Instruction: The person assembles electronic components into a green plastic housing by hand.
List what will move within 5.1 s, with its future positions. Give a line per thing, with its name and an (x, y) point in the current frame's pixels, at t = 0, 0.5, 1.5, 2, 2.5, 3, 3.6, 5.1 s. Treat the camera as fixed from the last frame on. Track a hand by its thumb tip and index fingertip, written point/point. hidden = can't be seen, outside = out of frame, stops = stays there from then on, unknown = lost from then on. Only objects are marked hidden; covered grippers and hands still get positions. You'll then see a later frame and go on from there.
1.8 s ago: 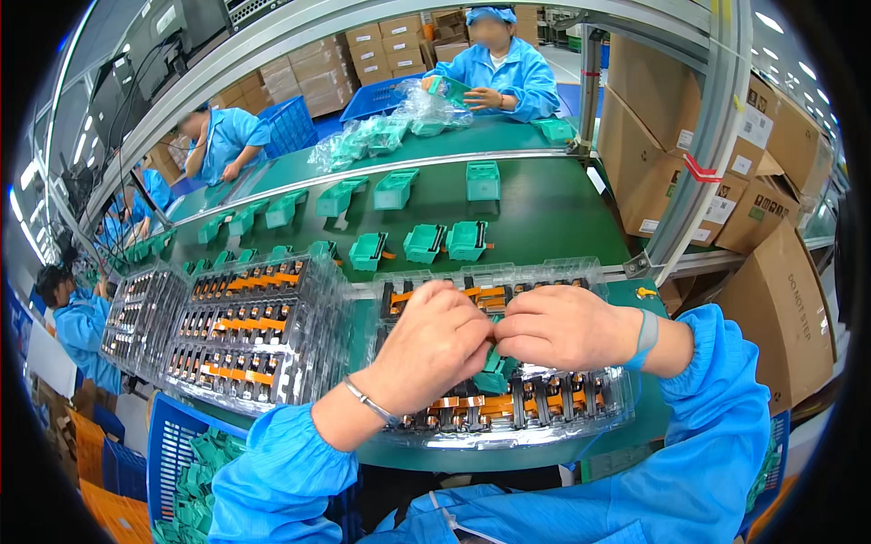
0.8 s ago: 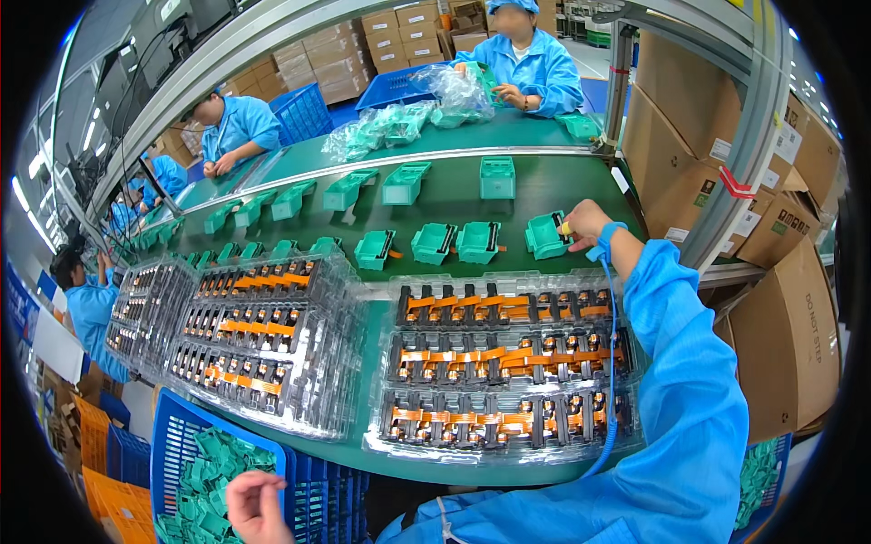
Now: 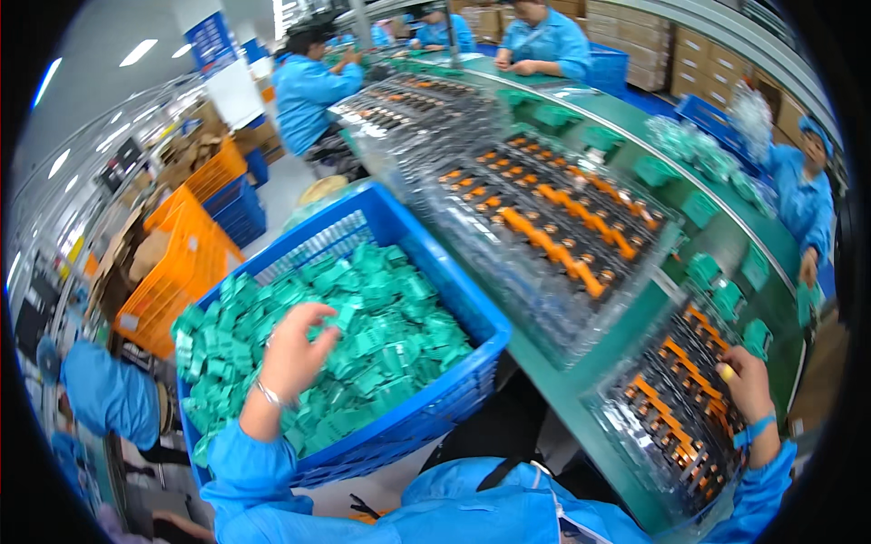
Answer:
green plastic housing: hidden hidden (362, 371) (644, 385) (648, 386) (647, 392) (651, 390) (651, 409)
black component with orange ribbon cable: hidden hidden (739, 349) (762, 366) (728, 376) (706, 381) (699, 382) (705, 404)
left hand: (330, 335)/(326, 318) (232, 283)/(218, 278) (334, 334)/(370, 325) (656, 390)/(664, 374) (663, 403)/(668, 351) (662, 406)/(671, 358) (663, 396)/(676, 359) (660, 419)/(676, 376)
right hand: (725, 371)/(731, 364) (776, 350)/(777, 344) (737, 357)/(737, 351) (751, 373)/(755, 365) (714, 398)/(721, 389) (696, 398)/(701, 389) (683, 400)/(686, 391) (689, 414)/(688, 398)

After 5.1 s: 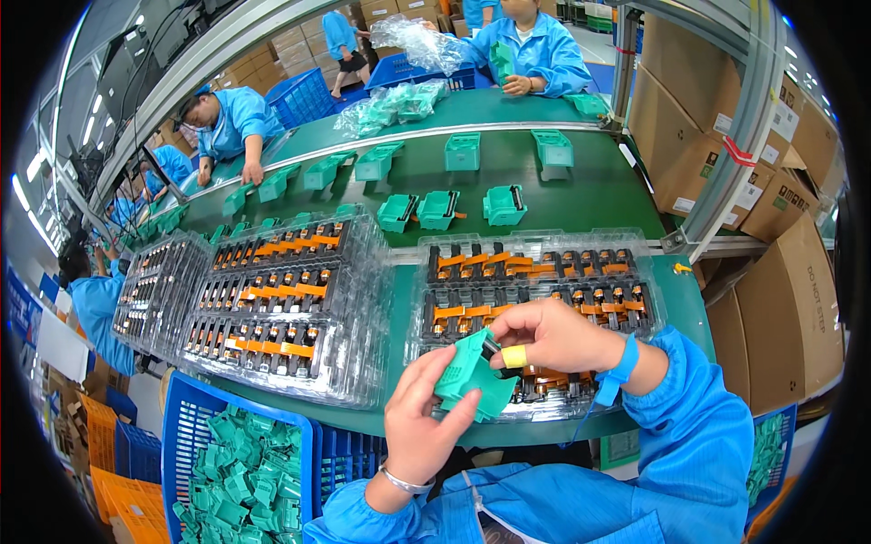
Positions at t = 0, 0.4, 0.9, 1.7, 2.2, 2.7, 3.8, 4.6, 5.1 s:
green plastic housing: (476, 377) (469, 383) (469, 382) (582, 189) (540, 210) (483, 212) stops
black component with orange ribbon cable: (495, 354) (491, 364) (476, 357) (600, 183) (555, 204) (500, 204) stops
green plastic housing: hidden hidden hidden hidden hidden hidden (187, 514) (364, 396) (495, 319)
black component with orange ribbon cable: hidden hidden hidden hidden hidden hidden (559, 213) (508, 297) (534, 277)
left hand: (472, 394)/(450, 350) (476, 406)/(433, 353) (469, 396)/(440, 348) (356, 450)/(334, 423) (253, 499)/(242, 486) (231, 499)/(215, 482) (195, 518)/(188, 521) (336, 385)/(375, 348) (480, 327)/(470, 292)
right hand: (497, 367)/(488, 350) (491, 372)/(493, 353) (492, 370)/(485, 348) (585, 183)/(594, 183) (549, 201)/(558, 205) (499, 264)/(485, 259) (563, 201)/(554, 200) (512, 292)/(500, 281) (538, 272)/(525, 267)

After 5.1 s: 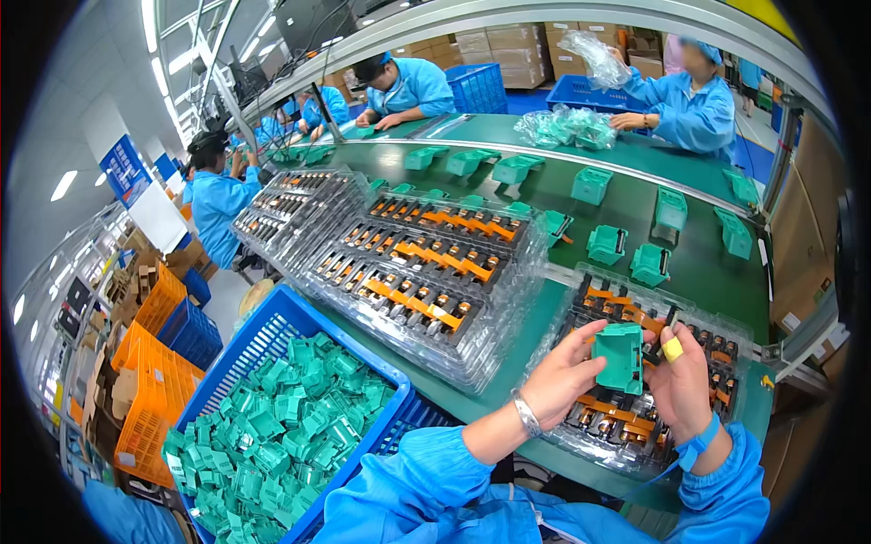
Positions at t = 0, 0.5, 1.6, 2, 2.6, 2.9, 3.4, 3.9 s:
green plastic housing: (618, 358) (592, 356) (586, 383) (583, 388) (590, 390) stops
black component with orange ribbon cable: (664, 333) (649, 334) (621, 362) (614, 366) (625, 374) (621, 373) (616, 375) (623, 377)
left hand: (606, 360)/(605, 326) (569, 377)/(570, 360) (571, 416)/(556, 393) (570, 419)/(557, 394) (571, 411)/(559, 391) (573, 408)/(560, 386) (576, 416)/(563, 393) (578, 421)/(569, 392)
right hand: (669, 330)/(660, 322) (647, 338)/(647, 331) (625, 377)/(630, 363) (615, 379)/(618, 366) (629, 382)/(628, 368) (623, 385)/(625, 372) (614, 391)/(615, 374) (619, 386)/(626, 371)

